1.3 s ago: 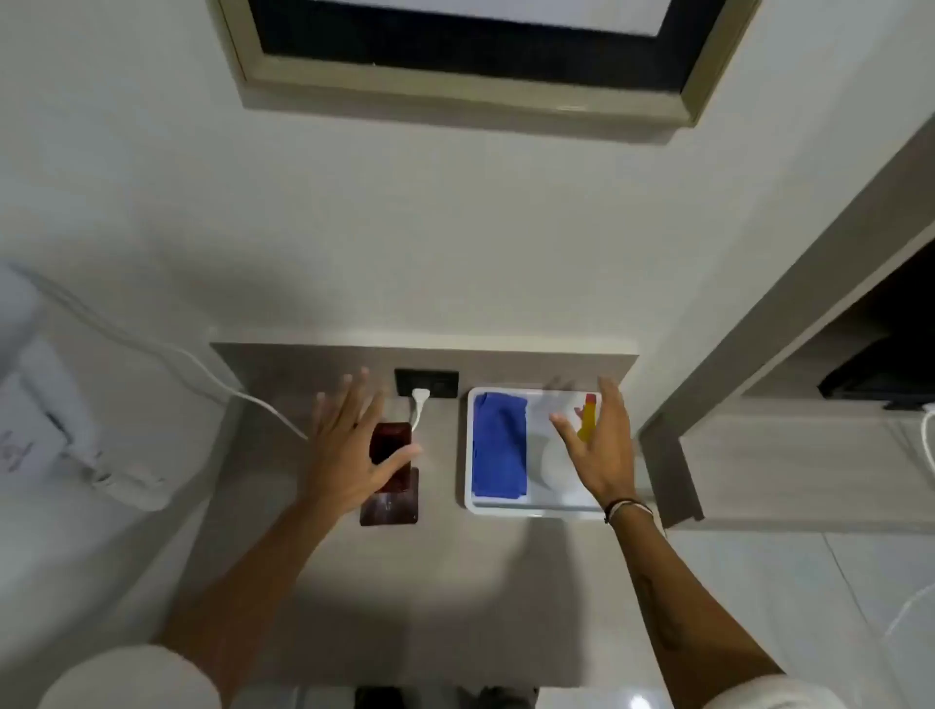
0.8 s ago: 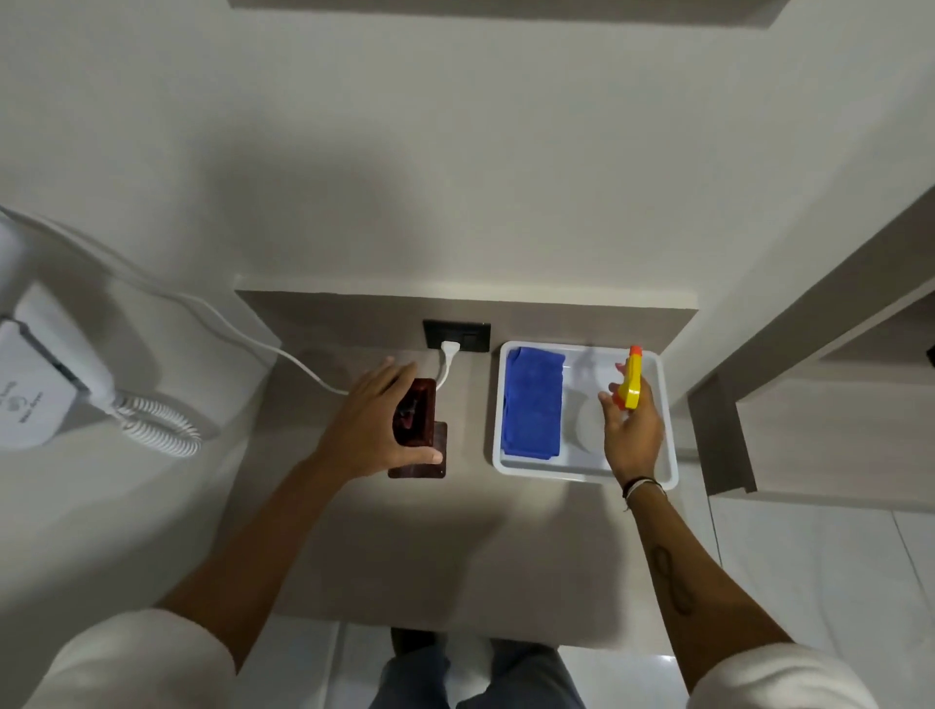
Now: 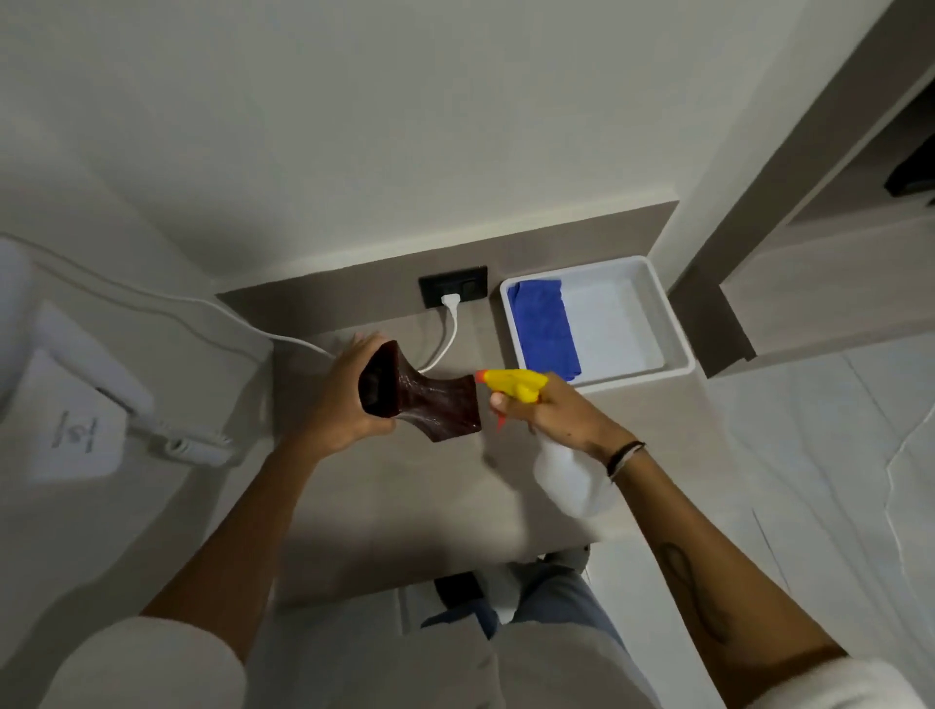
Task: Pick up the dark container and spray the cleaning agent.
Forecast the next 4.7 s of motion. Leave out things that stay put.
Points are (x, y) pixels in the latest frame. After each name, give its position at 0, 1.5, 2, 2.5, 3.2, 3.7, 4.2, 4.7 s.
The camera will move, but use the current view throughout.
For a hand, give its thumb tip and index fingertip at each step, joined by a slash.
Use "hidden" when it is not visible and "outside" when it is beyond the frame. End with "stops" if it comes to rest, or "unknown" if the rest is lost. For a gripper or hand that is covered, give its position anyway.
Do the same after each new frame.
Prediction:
spray bottle with yellow trigger head: (549, 441) (531, 432) (537, 442) (506, 450) (545, 460) (521, 449) (564, 459) (522, 455)
left hand: (397, 432)/(384, 340) (407, 426)/(395, 335) (416, 404)/(386, 358) (413, 374)/(371, 359) (395, 450)/(376, 359) (420, 386)/(381, 376) (419, 396)/(387, 341) (389, 439)/(382, 357)
right hand: (495, 398)/(480, 376) (468, 394)/(464, 385) (475, 407)/(476, 399) (440, 415)/(450, 412) (474, 432)/(483, 420) (446, 439)/(443, 402) (490, 437)/(503, 427) (457, 429)/(467, 423)

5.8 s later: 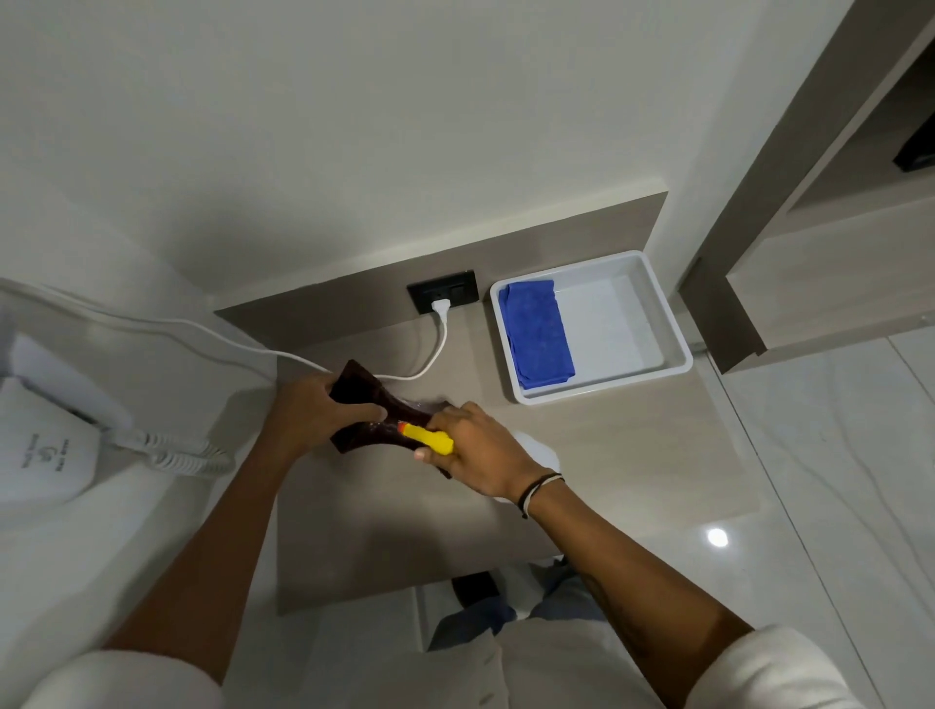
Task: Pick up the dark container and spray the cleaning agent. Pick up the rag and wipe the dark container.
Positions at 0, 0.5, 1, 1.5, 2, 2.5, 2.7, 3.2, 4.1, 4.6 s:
dark red vase: (387, 417) (399, 422) (405, 416) (403, 408) (412, 403) (411, 401) (408, 401) (410, 402) (396, 435) (390, 430)
spray bottle with yellow trigger head: (494, 455) (531, 460) (523, 436) (574, 351) (604, 310) stops
blue rag: (536, 333) (536, 333) (536, 333) (536, 333) (536, 333) (536, 333) (536, 333) (534, 321) (480, 437) (422, 417)
left hand: (381, 412)/(362, 393) (385, 409)/(364, 390) (380, 450)/(380, 368) (395, 445)/(380, 371) (417, 443)/(391, 370) (417, 445)/(390, 371) (417, 439)/(389, 369) (420, 435)/(389, 365) (375, 475)/(358, 396) (375, 474)/(356, 396)
right hand: (417, 451)/(430, 435) (448, 454)/(464, 432) (450, 425)/(466, 421) (546, 311)/(555, 299) (587, 291)/(602, 274) (511, 344)/(511, 294) (516, 366)/(518, 306) (528, 349)/(517, 308) (475, 451)/(474, 416) (414, 460)/(411, 410)

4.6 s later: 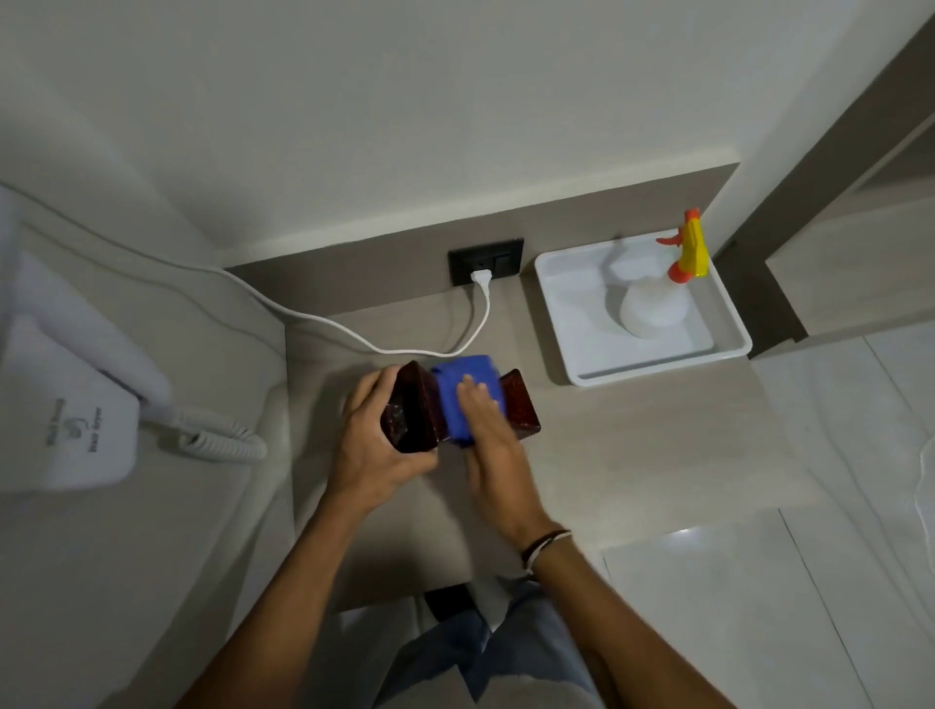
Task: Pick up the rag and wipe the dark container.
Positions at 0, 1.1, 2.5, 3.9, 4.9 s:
blue rag: (469, 395) (536, 434) (425, 395) (517, 373) (476, 396)
left hand: (436, 457)/(409, 367) (434, 423)/(401, 360) (426, 461)/(402, 409) (417, 464)/(388, 383) (432, 460)/(397, 384)
right hand: (475, 442)/(472, 385) (553, 440)/(541, 397) (451, 469)/(431, 399) (523, 420)/(522, 364) (491, 456)/(483, 384)

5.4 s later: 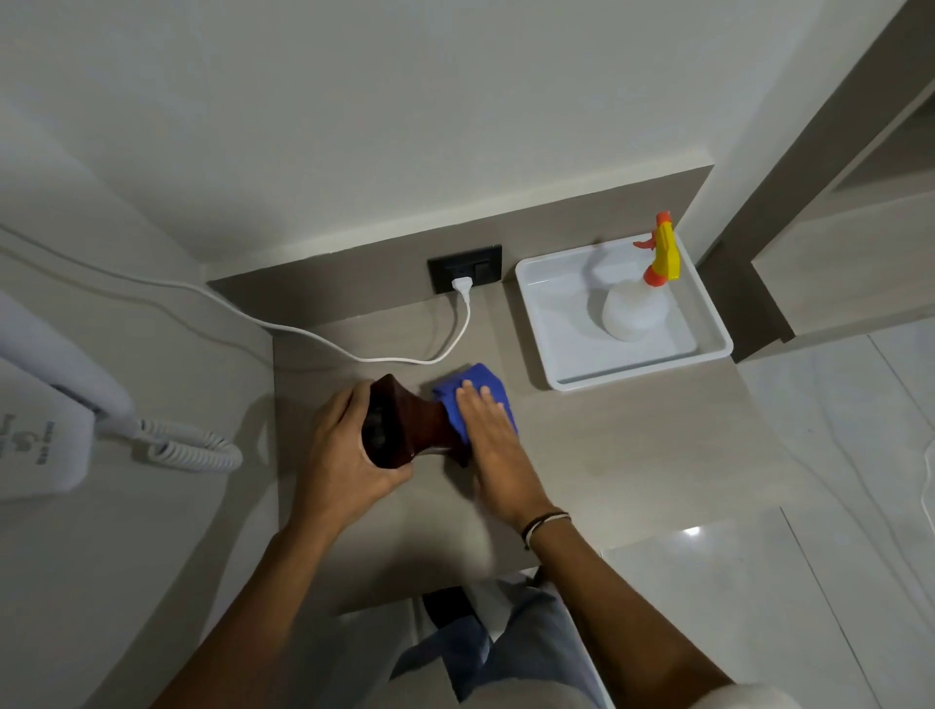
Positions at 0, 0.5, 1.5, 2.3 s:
dark red vase: (425, 422) (424, 419) (419, 408) (444, 389)
blue rag: (476, 401) (508, 434) (472, 394) (555, 400)
left hand: (410, 466)/(375, 386) (409, 432)/(371, 378) (397, 451)/(365, 386) (443, 416)/(402, 341)
right hand: (478, 453)/(469, 389) (515, 446)/(500, 410) (486, 455)/(471, 385) (581, 414)/(554, 380)

